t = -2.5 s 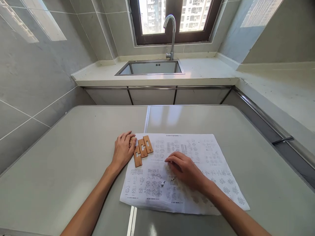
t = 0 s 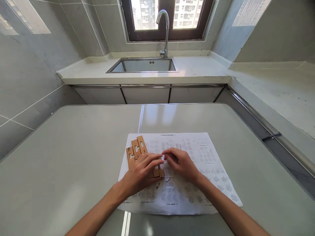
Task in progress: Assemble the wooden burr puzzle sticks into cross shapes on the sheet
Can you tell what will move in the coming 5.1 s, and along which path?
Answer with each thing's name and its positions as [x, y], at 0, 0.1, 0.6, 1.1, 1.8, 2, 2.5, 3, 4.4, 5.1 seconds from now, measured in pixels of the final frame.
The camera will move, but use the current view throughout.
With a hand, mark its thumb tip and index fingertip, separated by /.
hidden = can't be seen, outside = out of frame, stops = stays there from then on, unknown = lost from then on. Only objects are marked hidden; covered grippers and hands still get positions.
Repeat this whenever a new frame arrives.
thick notched wooden stick: [134, 156] [136, 159] [150, 171] [149, 166] [156, 164] [159, 166] [160, 169] [161, 171] [151, 151] [155, 159]
thick notched wooden stick: [156, 172] [156, 172] [155, 169] [155, 169] hidden hidden hidden hidden [156, 170] [165, 163]
thick notched wooden stick: [161, 172] [162, 173] [160, 166] [167, 160] [165, 162] [162, 165] [160, 165] [159, 166] [152, 153] [154, 155]
left hand: [162, 177]/[166, 163] [162, 177]/[166, 163] [159, 181]/[160, 157] [155, 179]/[153, 156] [161, 178]/[158, 153] [163, 180]/[160, 156] [165, 185]/[162, 160] [165, 183]/[163, 164] [157, 162]/[152, 147] [160, 170]/[154, 148]
right hand: [166, 156]/[161, 157] [166, 156]/[162, 157] [162, 172]/[158, 156] [166, 169]/[164, 154] [170, 162]/[166, 165] [167, 162]/[163, 164] [162, 165]/[168, 167] [164, 162]/[167, 166] [157, 175]/[158, 175] [167, 170]/[163, 156]

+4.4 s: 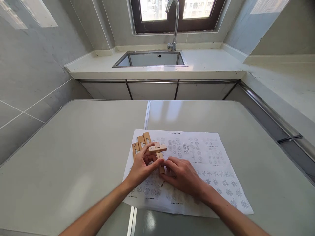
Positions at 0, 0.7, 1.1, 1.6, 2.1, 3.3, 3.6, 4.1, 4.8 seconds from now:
thick notched wooden stick: [157, 147] [161, 155] [164, 160] [165, 165] [167, 168] [167, 164] [177, 148] [208, 135] [211, 133]
thick notched wooden stick: [161, 166] [172, 160] [176, 165] [178, 172] [175, 172] [169, 170] [177, 148] [209, 133] [212, 134]
thick notched wooden stick: [158, 149] [160, 152] [164, 156] [165, 159] [167, 163] [163, 167] [177, 147] [209, 132] [212, 134]
flat wooden piece with C-shaped notch: [141, 142] [141, 142] [141, 142] [141, 142] [141, 142] [141, 142] [141, 142] [143, 147] [149, 155]
flat wooden piece with oval slot: [147, 138] [147, 138] [147, 138] [147, 138] [147, 138] [147, 138] [147, 138] [148, 142] [155, 151]
left hand: [164, 158]/[158, 143] [167, 167]/[161, 145] [170, 174]/[165, 150] [171, 179]/[167, 153] [171, 183]/[169, 157] [171, 180]/[170, 157] [166, 166]/[161, 146] [154, 155]/[147, 134] [160, 165]/[159, 141]
right hand: [163, 171]/[163, 171] [174, 167]/[169, 152] [175, 173]/[168, 156] [180, 185]/[163, 160] [175, 177]/[165, 161] [172, 164]/[179, 176] [183, 146]/[180, 160] [208, 133]/[208, 138] [206, 132]/[205, 138]

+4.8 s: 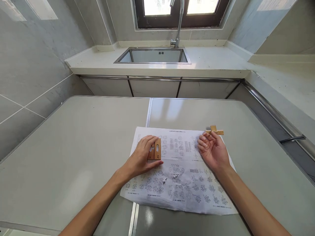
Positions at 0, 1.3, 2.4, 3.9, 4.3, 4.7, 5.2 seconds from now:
flat wooden piece with C-shaped notch: hidden [150, 156] [147, 142] [164, 152] [164, 152] [166, 157] [171, 160]
flat wooden piece with C-shaped notch: [152, 152] [160, 162] stops
flat wooden piece with oval slot: [157, 149] [171, 157] [176, 151] [174, 154] [174, 154] [171, 159] [168, 162]
left hand: [162, 163]/[161, 138] [158, 174]/[161, 142] [146, 145]/[142, 143] [159, 149]/[156, 158] [160, 148]/[157, 158] [161, 154]/[159, 165] [164, 158]/[162, 167]
right hand: [209, 131]/[207, 136] [172, 166]/[169, 148] [174, 158]/[173, 141] [172, 170]/[176, 144] [172, 169]/[175, 144] [170, 174]/[171, 150] [168, 176]/[168, 153]

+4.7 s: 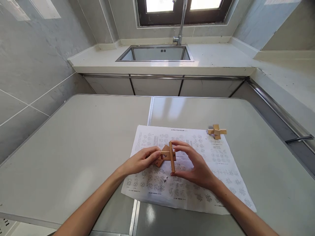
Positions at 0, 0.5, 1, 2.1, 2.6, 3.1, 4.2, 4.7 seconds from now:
flat wooden piece with C-shaped notch: [167, 155] [172, 158] [173, 161] [176, 160] [176, 160] [169, 150] [168, 147] [168, 147]
flat wooden piece with C-shaped notch: [160, 161] [160, 161] [160, 161] [160, 161] [160, 161] hidden [165, 166] [174, 162]
flat wooden piece with oval slot: [172, 157] [169, 160] [168, 162] [169, 162] [168, 162] [163, 152] stops
left hand: [162, 152]/[160, 163] [166, 156]/[163, 165] [165, 157]/[163, 166] [166, 156]/[166, 161] [167, 156]/[165, 161] [162, 147]/[162, 153] [161, 144]/[161, 152] [161, 145]/[160, 152]
right hand: [171, 172]/[173, 148] [169, 173]/[169, 151] [167, 177]/[169, 152] [168, 176]/[169, 154] [167, 176]/[169, 153] [166, 173]/[164, 155] [166, 173]/[160, 161] [169, 165]/[171, 160]

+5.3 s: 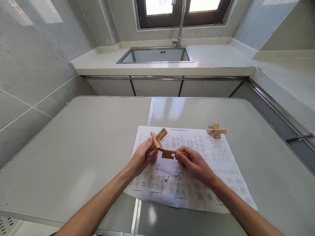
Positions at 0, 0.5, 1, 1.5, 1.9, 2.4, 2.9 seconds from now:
flat wooden piece with C-shaped notch: [159, 137] [162, 138] [167, 141] [168, 145] [170, 153] [169, 157] [173, 156]
flat wooden piece with C-shaped notch: [168, 153] [176, 148] [172, 153] [169, 151] [166, 156] [165, 162] [167, 157]
flat wooden piece with oval slot: [156, 141] [160, 143] [162, 145] [168, 149] [172, 158] [175, 161] [176, 157]
left hand: [155, 138]/[152, 149] [160, 144]/[162, 148] [165, 150]/[170, 153] [166, 155]/[171, 161] [172, 163]/[172, 173] [174, 169]/[177, 180] [175, 168]/[178, 179]
right hand: [176, 153]/[176, 160] [182, 150]/[174, 148] [179, 155]/[169, 150] [179, 152]/[172, 152] [177, 154]/[174, 158] [175, 155]/[172, 159] [177, 153]/[173, 156]

